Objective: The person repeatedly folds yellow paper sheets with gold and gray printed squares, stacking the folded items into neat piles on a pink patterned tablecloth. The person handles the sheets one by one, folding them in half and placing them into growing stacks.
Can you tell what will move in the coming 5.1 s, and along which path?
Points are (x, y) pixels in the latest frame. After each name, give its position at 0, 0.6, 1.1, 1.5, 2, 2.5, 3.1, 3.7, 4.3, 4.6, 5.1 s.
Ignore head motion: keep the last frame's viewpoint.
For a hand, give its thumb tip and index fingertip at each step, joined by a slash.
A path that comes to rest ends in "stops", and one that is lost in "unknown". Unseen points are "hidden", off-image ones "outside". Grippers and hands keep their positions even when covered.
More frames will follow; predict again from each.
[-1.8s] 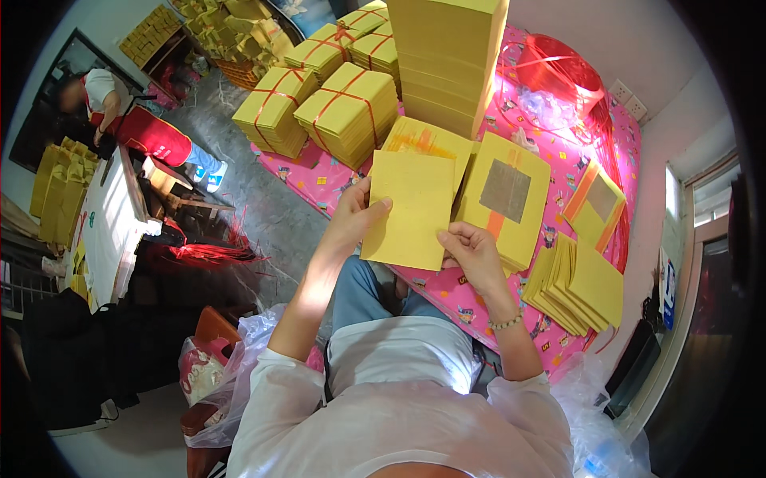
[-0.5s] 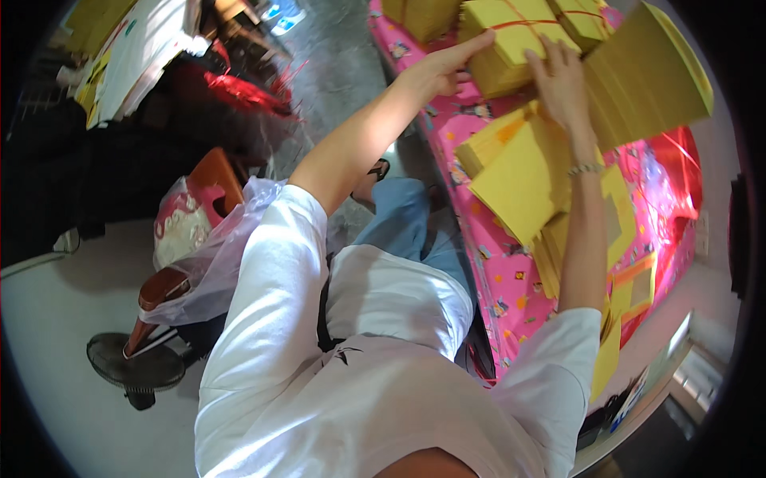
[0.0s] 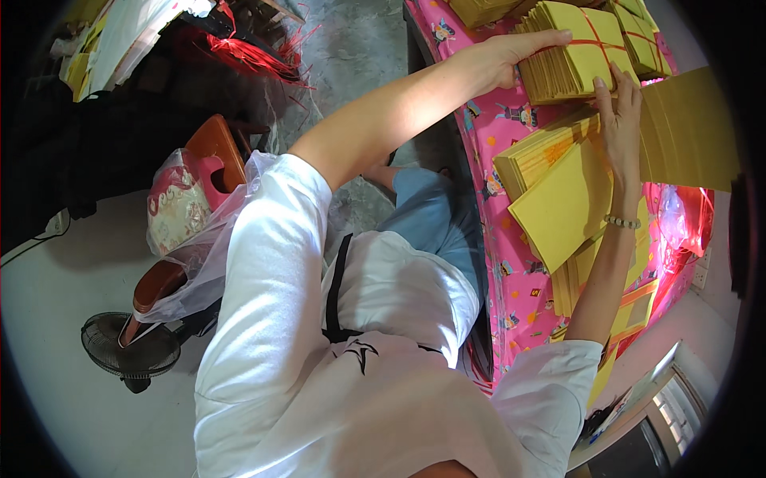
yellow paper bundle tied with red ribbon: (574, 53) (589, 63) (611, 47) hidden hidden (643, 9) (643, 9) hidden hidden hidden hidden
folded yellow paper: (563, 203) (563, 203) (563, 203) (563, 203) (563, 203) (563, 203) (558, 192) (516, 144) (481, 65) (496, 74) (522, 88)
left hand: (574, 39)/(536, 45) (573, 69)/(537, 59) (574, 23)/(539, 25) unknown
right hand: (599, 79)/(614, 65) (610, 103)/(629, 89) (567, 286)/(594, 276) (547, 298)/(571, 288) (544, 291)/(559, 281) (539, 292)/(555, 283) (586, 188)/(611, 177) (569, 226)/(588, 217) (540, 251)/(562, 240) (544, 250)/(558, 243) (574, 262)/(600, 253)

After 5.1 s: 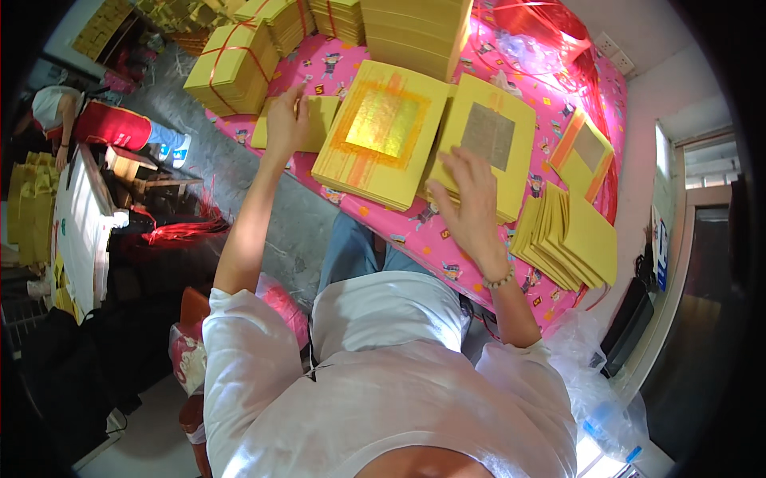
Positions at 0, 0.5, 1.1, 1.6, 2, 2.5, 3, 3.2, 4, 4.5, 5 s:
stack of gold-square yellow paper: (382, 133) (378, 132) (405, 147) stops
stack of gray-square yellow paper: (485, 143) (483, 144) (504, 165) stops
left hand: (308, 101)/(302, 82) (363, 110)/(349, 98) (391, 126)/(374, 115) (388, 125)/(371, 112) (388, 124)/(373, 107) (372, 129)/(361, 100) (358, 202)/(368, 179) (362, 203)/(366, 179) (364, 202)/(367, 177) (367, 196)/(365, 176) (372, 206)/(371, 174)
right hand: (432, 185)/(446, 156) (433, 150)/(444, 124) (457, 172)/(470, 145) (454, 166)/(468, 143) (452, 165)/(465, 142) (448, 182)/(458, 161) (414, 214)/(420, 201) (417, 204)/(422, 199) (418, 198)/(422, 196) (413, 208)/(423, 197) (413, 198)/(421, 195)

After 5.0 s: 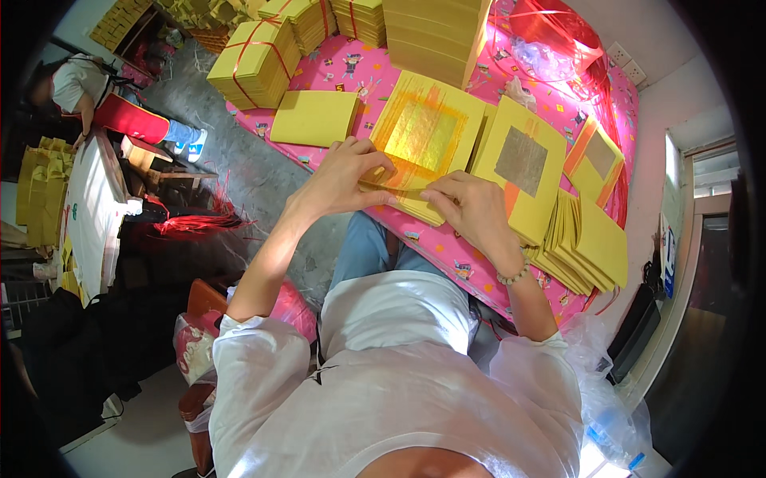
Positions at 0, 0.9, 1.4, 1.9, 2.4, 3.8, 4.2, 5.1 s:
yellow paper sheets with gold square: (426, 134) (401, 120) (442, 161) (435, 133) (426, 127) (445, 138) (444, 147) (460, 153)
left hand: (389, 202)/(389, 171) (353, 144)/(355, 133) (407, 169)/(420, 148) (411, 141)/(391, 106) (411, 135)/(406, 104) (416, 143)/(416, 117) (425, 143)/(434, 124) (428, 146)/(429, 128)
right hand: (430, 196)/(438, 194) (495, 99)/(471, 88) (444, 119)/(428, 103) (467, 122)/(459, 97) (435, 152)/(442, 123) (451, 158)/(454, 137) (459, 147)/(453, 135) (465, 170)/(467, 145)

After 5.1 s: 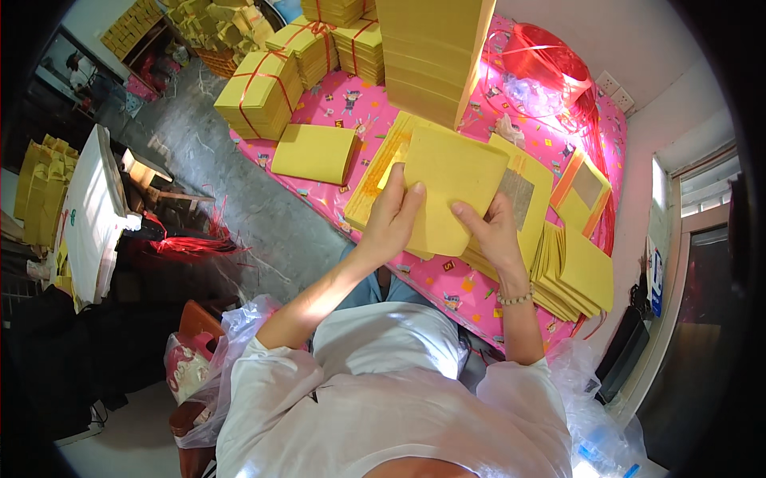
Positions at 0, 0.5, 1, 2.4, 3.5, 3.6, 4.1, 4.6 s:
folded yellow paper: (314, 153) (314, 153) (314, 153) (314, 153) (313, 144) (311, 140) (347, 213) (354, 232)
yellow paper sheets with gold square: (449, 191) (439, 198) (427, 218) (400, 205) (296, 234) (300, 234) (331, 274) (353, 241)
left hand: (419, 185)/(421, 167) (411, 190)/(416, 169) (405, 203)/(411, 192) (374, 198)/(376, 173) (276, 241)/(284, 229) (280, 239)/(288, 227) (317, 221)/(335, 207) (320, 201)/(349, 197)
right hand: (454, 207)/(456, 183) (457, 202)/(449, 186) (466, 190)/(454, 187) (428, 238)/(421, 239) (326, 166)/(329, 156) (333, 154)/(334, 147) (386, 186)/(368, 177) (402, 216)/(385, 204)

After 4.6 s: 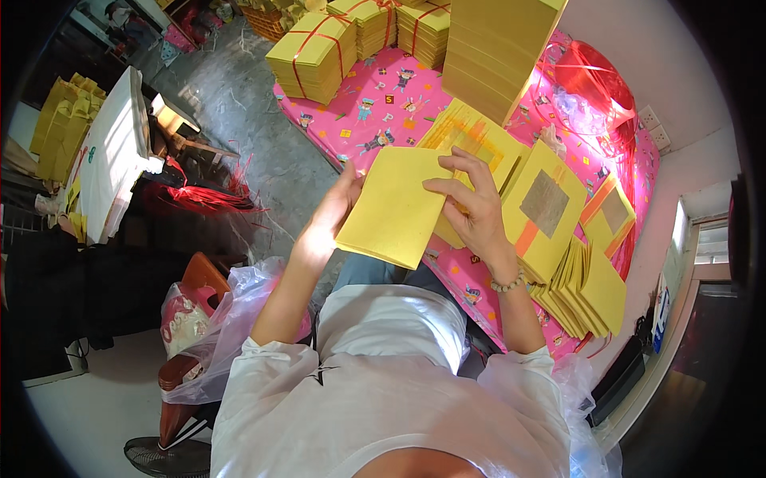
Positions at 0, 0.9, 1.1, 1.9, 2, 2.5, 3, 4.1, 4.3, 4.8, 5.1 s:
folded yellow paper: (395, 206) (353, 140) (356, 140) (364, 138) stops
yellow paper sheets with gold square: (390, 215) (352, 144) (354, 143) hidden hidden hidden hidden hidden hidden hidden hidden
yellow paper sheets with gold square: hidden hidden hidden (461, 164) (462, 164) (462, 163) (462, 163) (463, 163) (465, 158) (455, 138) (451, 145)
left hand: (363, 170)/(390, 172) (343, 140)/(337, 132) (346, 140)/(332, 135) (407, 203)/(415, 189) (407, 203)/(415, 190) (405, 204)/(414, 191) (405, 207)/(415, 192) (418, 216)/(422, 192) (426, 200)/(436, 190) (399, 147)/(401, 130) (394, 163)/(395, 141)
right hand: (444, 200)/(432, 184) (454, 241)/(465, 217) (457, 238)/(465, 225) (465, 226)/(468, 225) (465, 226)/(468, 225) (463, 224)/(467, 224) (463, 224)/(466, 224) (463, 222)/(468, 226) (466, 213)/(475, 208) (540, 149)/(537, 135) (530, 147)/(519, 137)

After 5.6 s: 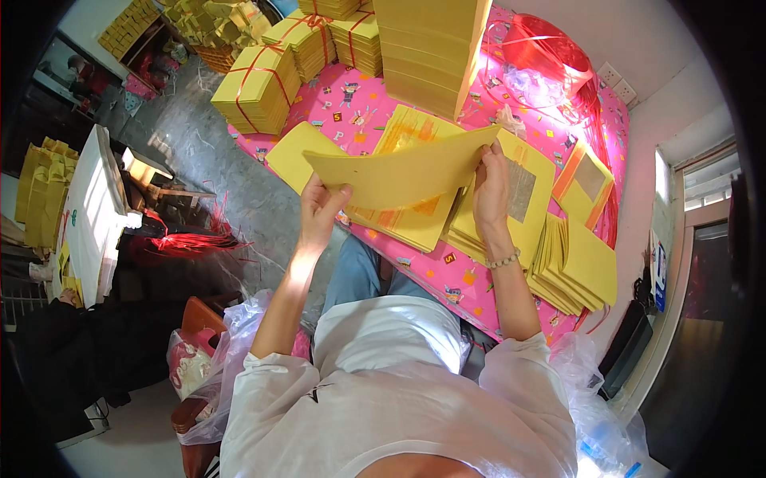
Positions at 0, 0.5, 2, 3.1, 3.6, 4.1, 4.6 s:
yellow paper sheets with gold square: (405, 171) (445, 194) (438, 180) (425, 191) (426, 203) (414, 201) (411, 193)
left hand: (349, 188)/(348, 168) (425, 204)/(421, 174) (413, 170)/(419, 158) (397, 187)/(400, 168) (399, 194)/(398, 189) (389, 188)/(395, 167) (390, 176)/(397, 163)
right hand: (486, 151)/(469, 133) (428, 176)/(422, 137) (444, 191)/(460, 162) (446, 192)/(440, 177) (458, 183)/(451, 172) (440, 199)/(432, 200) (436, 202)/(429, 200)

